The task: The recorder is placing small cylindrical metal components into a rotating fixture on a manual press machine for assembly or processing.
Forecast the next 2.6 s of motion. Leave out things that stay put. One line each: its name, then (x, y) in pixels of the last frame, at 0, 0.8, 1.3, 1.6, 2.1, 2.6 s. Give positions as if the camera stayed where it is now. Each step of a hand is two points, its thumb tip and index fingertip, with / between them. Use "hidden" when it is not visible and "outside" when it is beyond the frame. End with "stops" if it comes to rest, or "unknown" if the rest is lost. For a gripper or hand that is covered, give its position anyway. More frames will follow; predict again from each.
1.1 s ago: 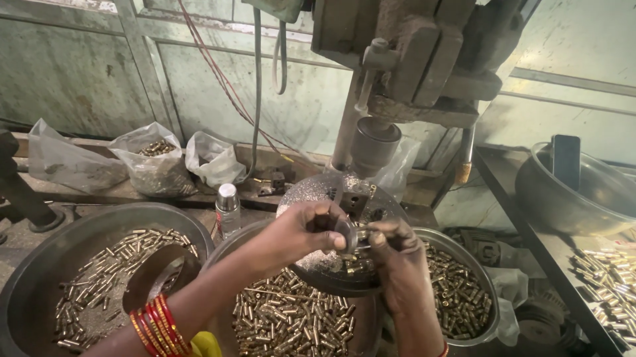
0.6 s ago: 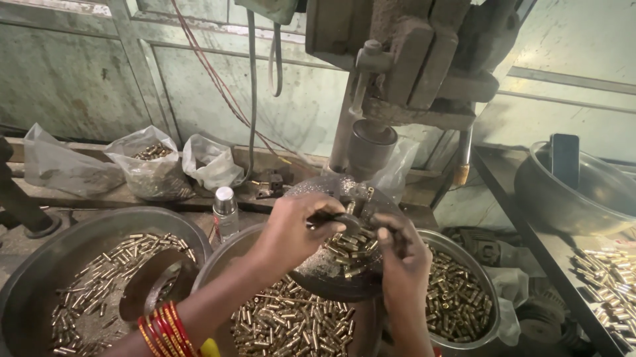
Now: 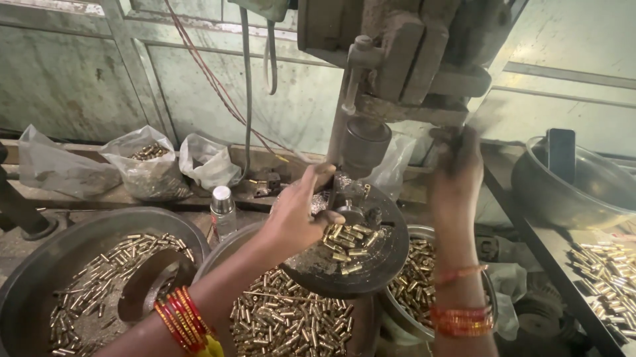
round metal holding fixture: (329, 201) (336, 204) (350, 223) (343, 230) (329, 224) (339, 225)
small brass cylinder: hidden hidden hidden hidden (392, 229) (358, 230)
left hand: (341, 216)/(332, 167) (341, 215)/(333, 185) (354, 228)/(361, 209) (350, 235)/(359, 226) (331, 232)/(338, 214) (338, 230)/(349, 219)
right hand: (446, 151)/(450, 126) (439, 156)/(440, 143) (393, 244)/(389, 244) (400, 243)/(396, 245) (403, 236)/(404, 223) (364, 231)/(361, 218)

